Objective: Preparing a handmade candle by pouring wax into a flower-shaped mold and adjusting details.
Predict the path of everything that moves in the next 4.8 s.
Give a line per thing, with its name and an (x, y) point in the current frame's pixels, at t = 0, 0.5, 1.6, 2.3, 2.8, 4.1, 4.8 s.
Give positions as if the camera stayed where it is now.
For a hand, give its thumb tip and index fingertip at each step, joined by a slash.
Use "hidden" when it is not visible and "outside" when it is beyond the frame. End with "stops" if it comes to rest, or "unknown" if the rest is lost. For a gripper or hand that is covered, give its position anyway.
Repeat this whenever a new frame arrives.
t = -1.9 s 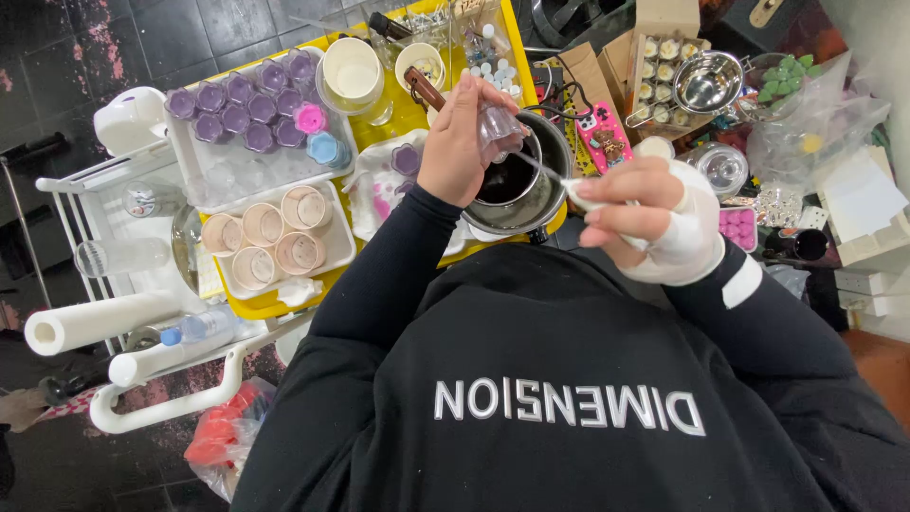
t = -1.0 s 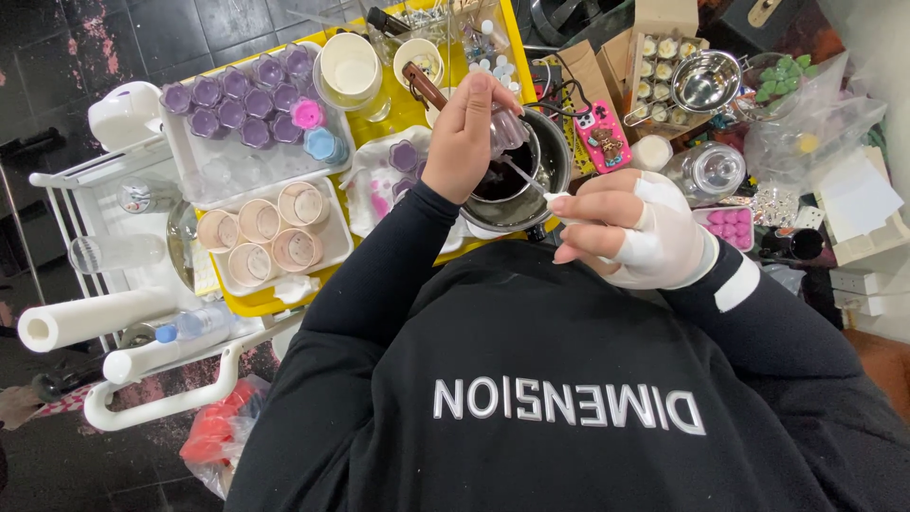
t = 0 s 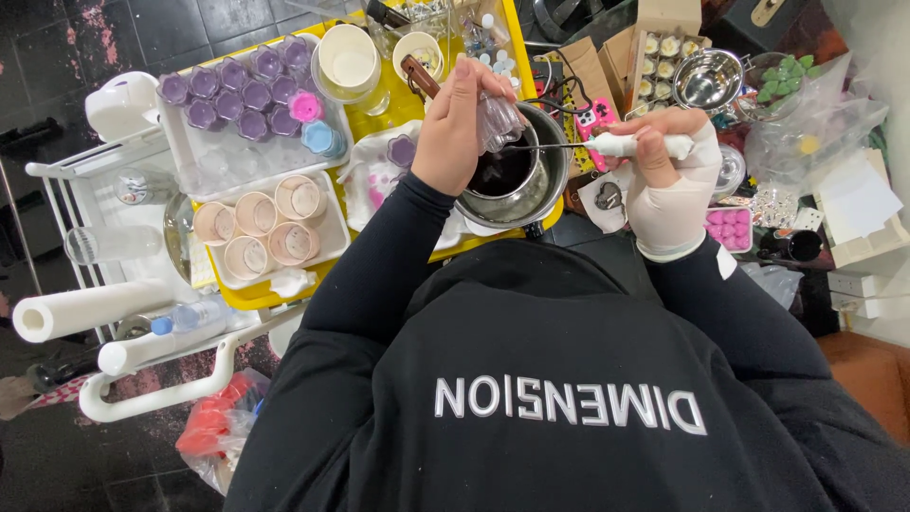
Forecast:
white-handled metal spatula: (594, 144) (592, 159) (519, 184) (558, 159) (559, 156) (556, 160) (557, 170)
empty clear plastic flower mold: (499, 122) (471, 126) (261, 249) (213, 161) hidden hidden (213, 166)
left hand: (459, 65)/(493, 94) (431, 74)/(471, 93) (382, 247)/(364, 209) (328, 159)/(298, 131) (322, 163)/(277, 139) (320, 161)/(312, 137) (420, 206)/(404, 170)
right hand: (652, 139)/(647, 136) (656, 157)/(652, 152) (517, 193)/(528, 187) (568, 162)/(581, 163) (568, 157)/(582, 160) (565, 161)/(574, 162) (557, 177)/(570, 179)

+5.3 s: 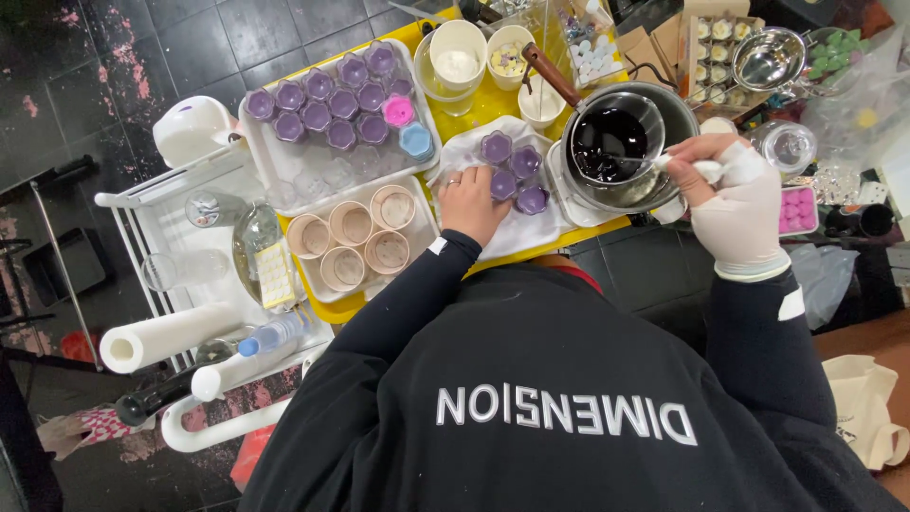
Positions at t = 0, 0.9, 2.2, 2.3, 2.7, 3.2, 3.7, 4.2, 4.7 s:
white-handled metal spatula: (663, 162) (679, 134) (620, 191) (617, 188) (620, 184) (621, 188) (634, 182) (628, 188) (642, 191)
flower mold with purple wax: (500, 183) (542, 201) (575, 193) (569, 193) (583, 207) (568, 210) (579, 207) (570, 189) (582, 207)
left hand: (508, 205)/(489, 174) (545, 211)/(528, 178) (576, 211)/(569, 176) (573, 206)/(563, 172) (584, 233)/(581, 169) (588, 215)/(568, 186) (585, 229)/(582, 174) (594, 199)/(565, 163) (593, 232)/(592, 189)
right hand: (669, 162)/(680, 164) (709, 116)/(722, 110) (615, 220)/(637, 197) (618, 208)/(641, 192) (626, 195)/(641, 179) (618, 184)/(636, 177) (639, 176)/(656, 166) (641, 178)/(658, 179) (650, 180)/(670, 175)

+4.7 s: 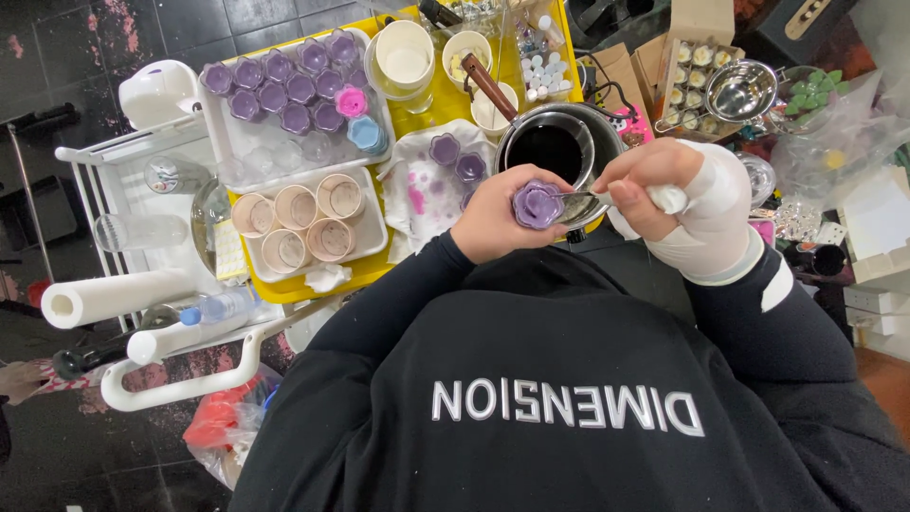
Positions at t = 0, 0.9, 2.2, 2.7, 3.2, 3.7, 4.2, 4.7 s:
white-handled metal spatula: (606, 196) (603, 187) (625, 166) (630, 169) (642, 179) (681, 148) (597, 147) (586, 142)
flower mold with purple wax: (537, 205) (539, 200) (538, 183) (536, 181) (540, 183) (520, 184) (480, 200) (478, 197)
left hand: (561, 234)/(564, 191) (567, 227)/(557, 183) (567, 192)/(547, 153) (567, 194)/(546, 152) (568, 200)/(554, 156) (547, 198)/(530, 156) (510, 209)/(489, 175) (509, 206)/(487, 173)
right hand: (614, 186)/(634, 182) (620, 164)/(621, 171) (685, 121)/(681, 136) (704, 131)/(692, 145) (726, 155)/(709, 160) (781, 130)/(754, 136) (610, 144)/(619, 135) (605, 143)/(611, 131)

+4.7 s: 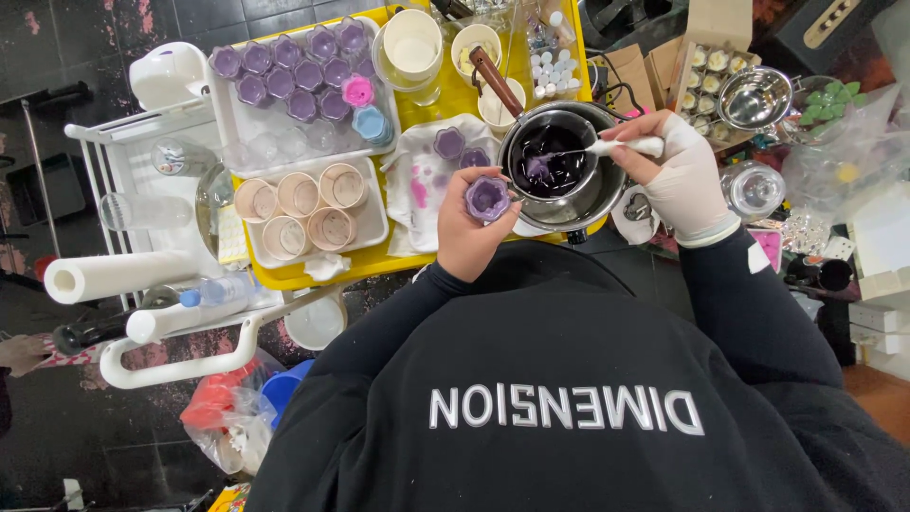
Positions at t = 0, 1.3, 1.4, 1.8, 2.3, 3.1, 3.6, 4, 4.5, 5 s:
white-handled metal spatula: (597, 148) (596, 119) (602, 107) (591, 120) (597, 109) (618, 115) (645, 118) (685, 99) (631, 181) (625, 188)
flower mold with purple wax: (486, 198) (485, 194) (484, 196) (487, 195) (486, 195) (481, 192) (506, 176) (539, 150) (542, 177) (547, 191)
left hand: (517, 208)/(496, 175) (516, 202)/(492, 170) (515, 202)/(491, 170) (516, 202)/(494, 170) (515, 202)/(492, 172) (511, 199)/(488, 167) (535, 180)/(509, 153) (565, 160)/(538, 132) (576, 190)/(544, 143) (574, 206)/(554, 168)
right hand: (617, 149)/(623, 138) (607, 101)/(615, 90) (616, 82)/(623, 76) (599, 105)/(608, 93) (605, 94)/(617, 76) (638, 109)/(652, 83) (689, 87)/(693, 80) (769, 59)/(773, 59) (643, 201)/(666, 189) (626, 210)/(656, 188)

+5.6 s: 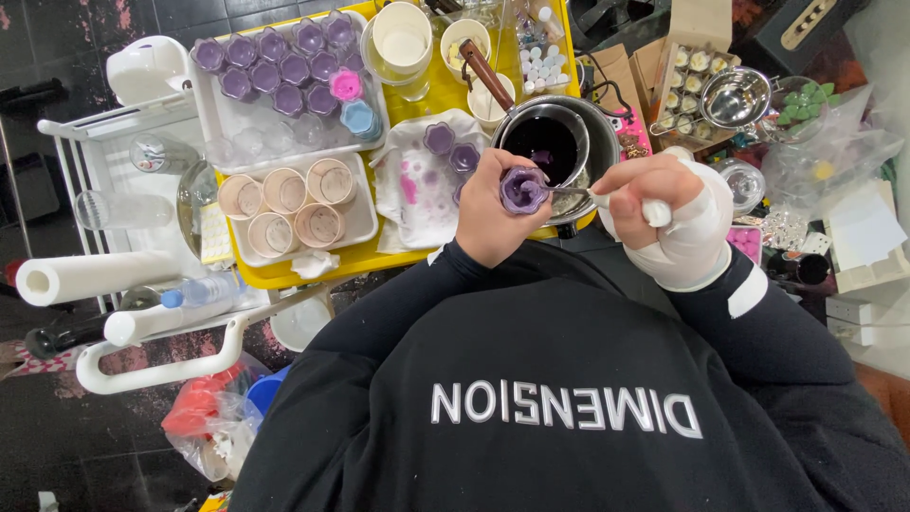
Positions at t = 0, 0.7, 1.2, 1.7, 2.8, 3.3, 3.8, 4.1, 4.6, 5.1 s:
white-handled metal spatula: (597, 196) (603, 193) (588, 196) (590, 186) (594, 184) (579, 205) (598, 196) (597, 187) stops
flower mold with purple wax: (523, 189) (528, 188) (526, 179) (535, 175) (537, 171) (528, 179) (539, 181) (529, 170) (523, 166) (529, 181)
left hand: (549, 198)/(524, 167) (553, 208)/(543, 160) (550, 192)/(527, 156) (551, 195)/(533, 138) (556, 196)/(540, 129) (555, 193)/(533, 152) (556, 200)/(542, 126) (555, 183)/(540, 141) (556, 169)/(519, 134) (557, 198)/(535, 155)
right hand: (611, 194)/(632, 186) (618, 179)/(638, 181) (595, 176)/(615, 184) (597, 170)/(614, 175) (602, 168)/(623, 174) (578, 196)/(595, 202) (614, 174)/(629, 181) (632, 157)/(641, 174) (662, 150)/(663, 153) (610, 189)/(652, 175)

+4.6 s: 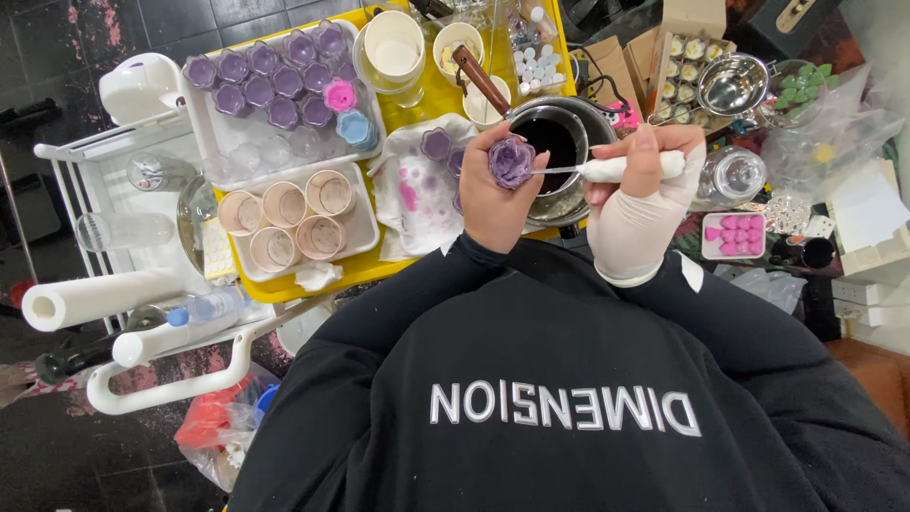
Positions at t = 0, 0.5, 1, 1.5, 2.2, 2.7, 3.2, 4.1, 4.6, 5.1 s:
white-handled metal spatula: (587, 169) (588, 173) (601, 173) (645, 113) (578, 112) (565, 103) (566, 106) (610, 114) (633, 128) (603, 188)
flower mold with purple wax: (512, 161) (519, 175) (517, 173) (491, 176) (444, 195) (451, 199) (453, 201) (478, 180) (522, 155) (526, 182)
left hand: (545, 162)/(506, 128) (547, 191)/(523, 149) (543, 192)/(519, 140) (521, 192)/(493, 156) (473, 202)/(443, 176) (481, 210)/(453, 182) (484, 212)/(454, 183) (499, 193)/(472, 155) (535, 173)/(516, 126) (537, 208)/(535, 161)
right hand: (648, 136)/(650, 140) (597, 178)/(638, 162) (621, 190)/(649, 174) (693, 82)/(709, 87) (589, 86)/(600, 75) (574, 83)/(587, 75) (578, 84)/(589, 77) (654, 90)/(661, 87) (695, 111)/(716, 115) (619, 229)/(656, 215)

